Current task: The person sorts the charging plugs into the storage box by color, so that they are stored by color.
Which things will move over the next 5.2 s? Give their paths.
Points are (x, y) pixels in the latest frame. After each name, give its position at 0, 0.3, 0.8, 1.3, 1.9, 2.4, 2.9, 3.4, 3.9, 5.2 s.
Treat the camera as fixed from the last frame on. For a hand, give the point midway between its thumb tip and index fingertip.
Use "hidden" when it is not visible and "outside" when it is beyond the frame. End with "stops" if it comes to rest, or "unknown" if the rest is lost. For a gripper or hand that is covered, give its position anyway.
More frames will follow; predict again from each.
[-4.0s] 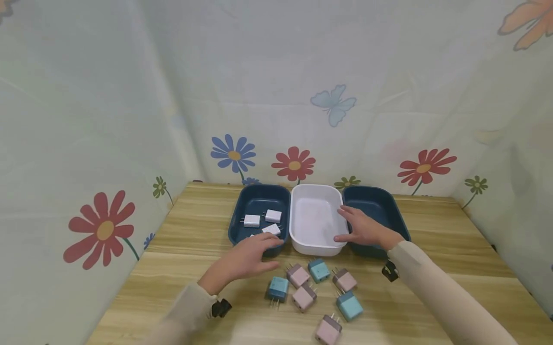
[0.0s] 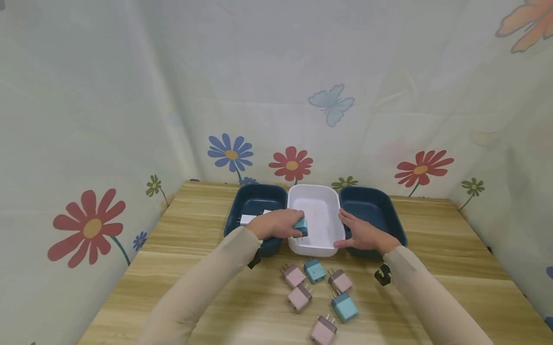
teal charging plug: (301, 226) (301, 224) (300, 219) (300, 216) stops
left hand: (297, 227) (298, 224) (297, 220) (297, 216) (298, 212) (297, 211) (295, 206) (293, 209) (291, 216) (311, 267)

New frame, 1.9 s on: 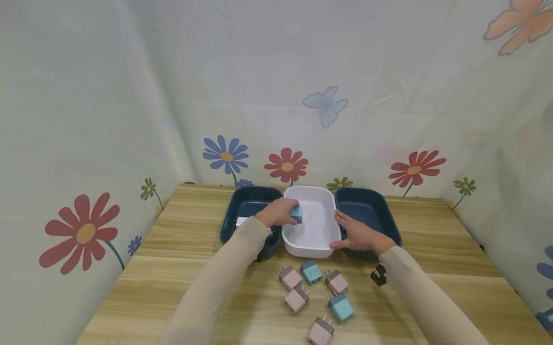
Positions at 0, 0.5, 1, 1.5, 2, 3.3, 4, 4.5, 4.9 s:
left hand: (294, 213) (293, 213) (291, 207) (289, 210) (287, 218) (307, 268) (308, 275) stops

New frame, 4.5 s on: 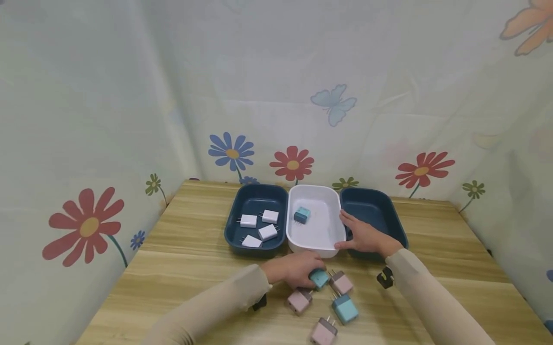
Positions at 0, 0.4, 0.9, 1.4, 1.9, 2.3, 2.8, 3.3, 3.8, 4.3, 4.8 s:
teal charging plug: (319, 278) (321, 277) (317, 261) (314, 238) (311, 225) (311, 224) (308, 226) (307, 225) (306, 223) stops
left hand: (314, 276) (316, 275) (313, 259) (310, 237) (306, 225) (307, 224) (305, 225) (303, 223) stops

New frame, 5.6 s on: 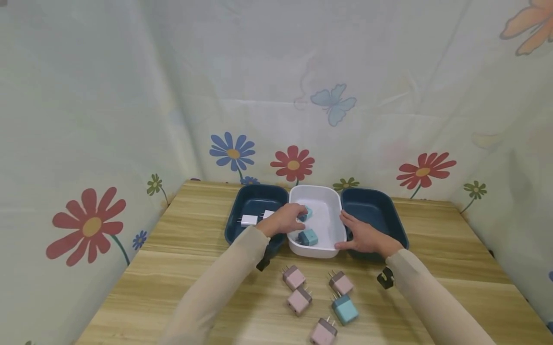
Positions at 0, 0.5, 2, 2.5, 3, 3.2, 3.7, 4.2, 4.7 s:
teal charging plug: (345, 310) (345, 310) (345, 310) (346, 310) (344, 312) (343, 311) (335, 302) (327, 286) (317, 266)
left hand: (301, 219) (312, 240) (340, 299) (342, 306) (337, 307) (335, 306) (330, 299) (322, 285) (311, 265)

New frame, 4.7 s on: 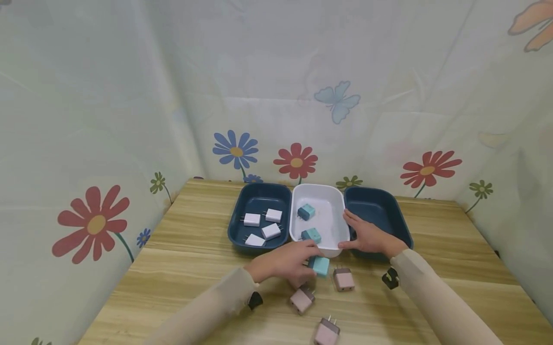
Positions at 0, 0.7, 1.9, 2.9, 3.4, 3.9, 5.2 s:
teal charging plug: (320, 265) (312, 241) (309, 224) (307, 219) (308, 222) (315, 222) (315, 222)
left hand: (314, 264) (307, 239) (303, 223) (302, 219) (301, 216) (300, 220) (304, 276)

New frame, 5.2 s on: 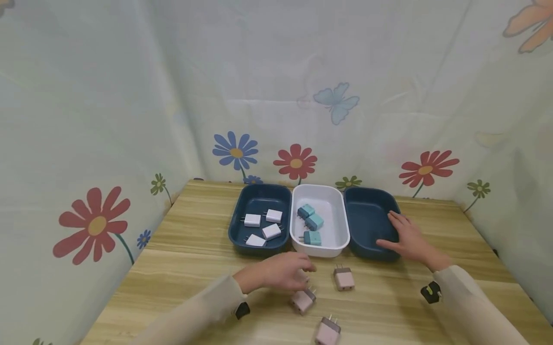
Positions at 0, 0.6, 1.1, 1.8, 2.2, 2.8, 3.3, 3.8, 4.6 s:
pink charging plug: (328, 332) (328, 332) (329, 333) (330, 333) (331, 324) (333, 311) (334, 305) (337, 301) (340, 292)
left hand: (305, 276) (319, 310) (323, 328) (325, 330) (326, 320) (329, 308) (329, 302) (332, 298) (333, 288)
right hand: (374, 227) (389, 234) stops

